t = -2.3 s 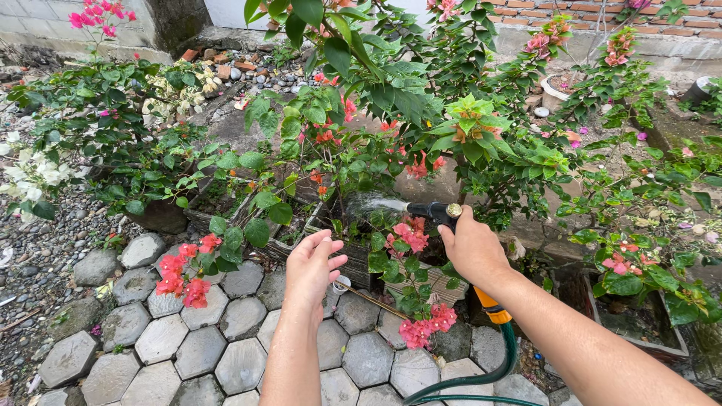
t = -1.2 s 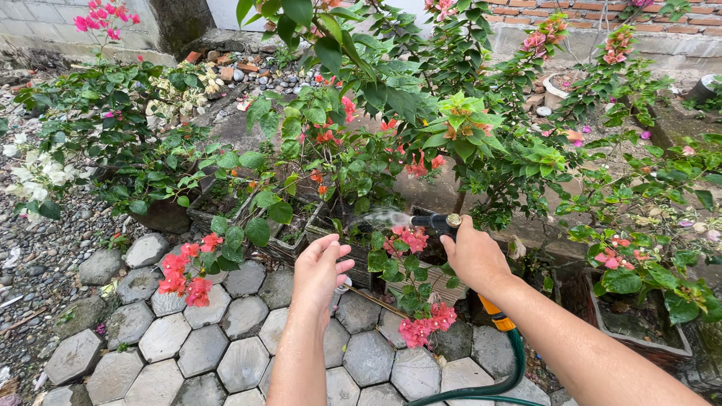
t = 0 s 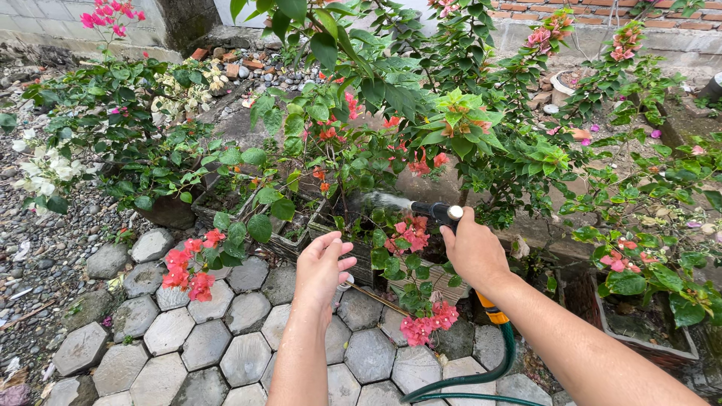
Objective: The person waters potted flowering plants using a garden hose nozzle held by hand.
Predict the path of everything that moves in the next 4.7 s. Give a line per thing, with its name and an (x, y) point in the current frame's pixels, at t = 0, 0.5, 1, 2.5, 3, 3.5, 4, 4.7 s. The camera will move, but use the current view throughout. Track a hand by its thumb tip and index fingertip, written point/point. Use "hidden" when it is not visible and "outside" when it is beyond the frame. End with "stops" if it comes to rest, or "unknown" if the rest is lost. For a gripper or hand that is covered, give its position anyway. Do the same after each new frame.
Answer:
black and orange spray nozzle on a green garden hose: (448, 217) (448, 218) (452, 221) (408, 214) (389, 212) (389, 195) (318, 167) (218, 159)
left hand: (337, 242)/(340, 233) (335, 239)/(338, 230) (335, 241)/(337, 233) (261, 252)/(269, 238) (256, 227)/(267, 215) (257, 193)/(267, 185) (231, 179)/(239, 173) (172, 162)/(185, 158)
right hand: (445, 229)/(466, 219) (445, 230)/(467, 216) (450, 233)/(470, 219) (405, 228)/(430, 220) (385, 228)/(410, 221) (390, 205)/(411, 199) (319, 178)/(339, 168) (218, 172)/(236, 160)

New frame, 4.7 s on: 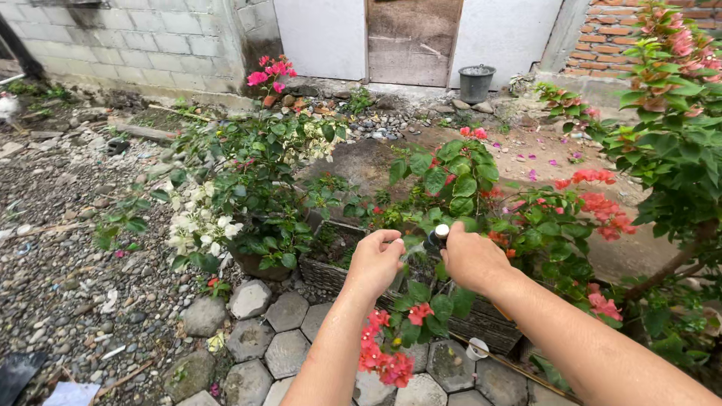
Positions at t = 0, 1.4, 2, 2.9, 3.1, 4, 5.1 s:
black and orange spray nozzle on a green garden hose: (439, 237) (466, 237) (460, 236) (509, 256) (504, 253) (470, 237) (428, 224)
left hand: (400, 242)/(400, 234) (424, 230)/(426, 227) (409, 226)/(413, 224) (432, 238)/(436, 238) (431, 237)/(436, 237) (410, 231)/(414, 230) (350, 215)/(352, 213)
right hand: (444, 252)/(460, 239) (469, 249)/(485, 240) (462, 247)/(479, 239) (511, 270)/(531, 264) (505, 266)/(524, 260) (473, 251)/(490, 242) (428, 236)/(443, 225)

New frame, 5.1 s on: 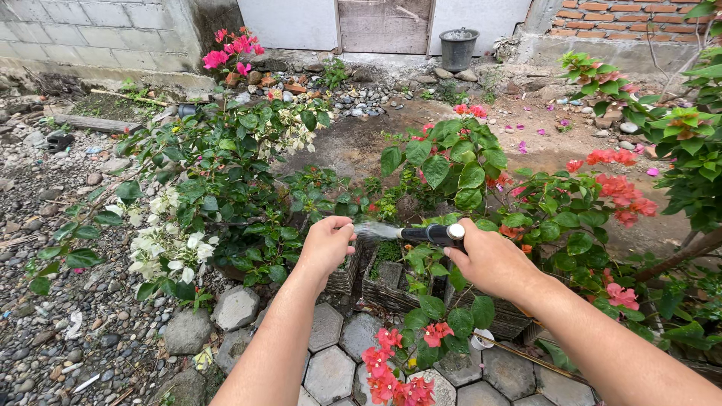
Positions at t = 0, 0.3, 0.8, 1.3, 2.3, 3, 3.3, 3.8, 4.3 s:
black and orange spray nozzle on a green garden hose: (447, 237) (444, 238) (444, 233) (438, 240) (472, 282) (500, 227) (498, 210) (492, 199) (481, 194)
left hand: (350, 228)/(352, 224) (352, 229)/(353, 225) (353, 231)/(354, 226) (350, 237)/(351, 232) (361, 306)/(360, 291) (370, 262)/(362, 251) (390, 249)/(380, 239) (374, 243)/(361, 234) (363, 243)/(350, 234)
right hand: (448, 252)/(464, 237) (445, 254)/(460, 241) (445, 248)/(459, 234) (438, 254)/(451, 241) (469, 298)/(479, 283) (503, 243)/(506, 229) (500, 224)/(503, 211) (491, 214)/(490, 203) (481, 205)/(479, 187)

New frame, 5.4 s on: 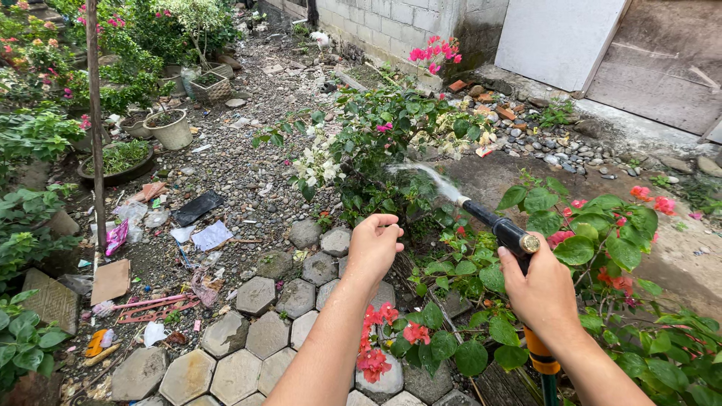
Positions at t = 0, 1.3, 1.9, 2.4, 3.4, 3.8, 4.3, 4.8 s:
black and orange spray nozzle on a green garden hose: (516, 241) (514, 245) (499, 243) (486, 294) hidden hidden hidden outside
left hand: (396, 228)/(397, 219) (394, 240)/(396, 232) (391, 241)/(395, 235) (406, 253)/(415, 249) outside unknown
right hand: (504, 250)/(518, 242) (500, 252)/(511, 247) (481, 251)/(494, 245) (469, 298)/(488, 288) unknown

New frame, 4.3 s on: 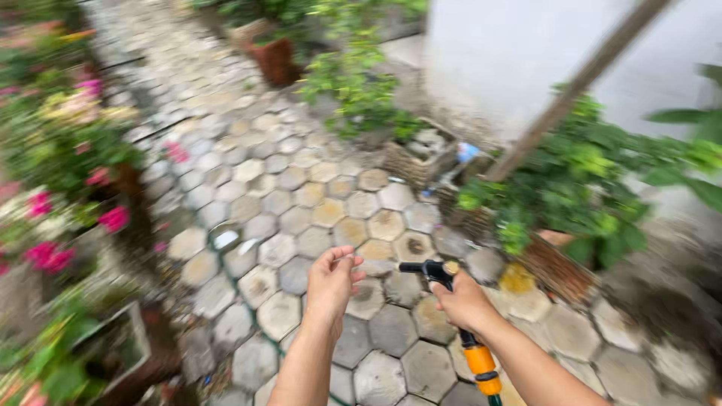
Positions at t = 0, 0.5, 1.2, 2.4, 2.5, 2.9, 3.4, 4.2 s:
black and orange spray nozzle on a green garden hose: (441, 275) outside outside outside outside outside outside outside
left hand: (350, 258)/(354, 251) (552, 306)/(560, 301) outside/(702, 401) (666, 332)/(669, 325) (666, 332)/(669, 325) (675, 340)/(680, 333) outside outside
right hand: (432, 288)/(438, 289) outside outside outside outside outside outside outside

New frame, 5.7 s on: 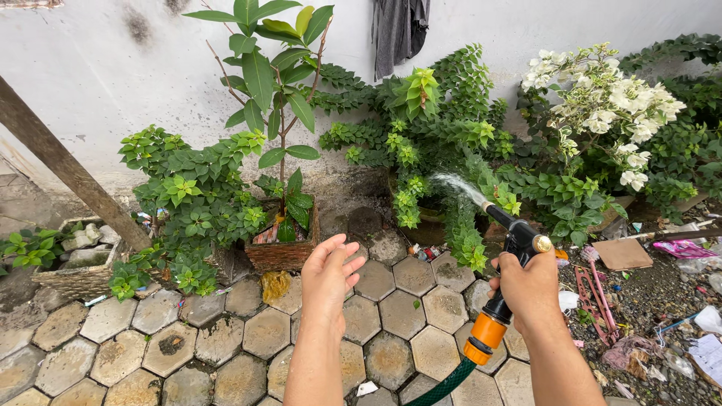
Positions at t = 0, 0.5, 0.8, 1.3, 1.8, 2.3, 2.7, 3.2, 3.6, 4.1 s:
right hand: (501, 255)/(515, 244) (499, 257)/(511, 246) (497, 258)/(507, 249) (500, 254)/(509, 247) (504, 258)/(514, 251) (505, 263)/(508, 257) stops

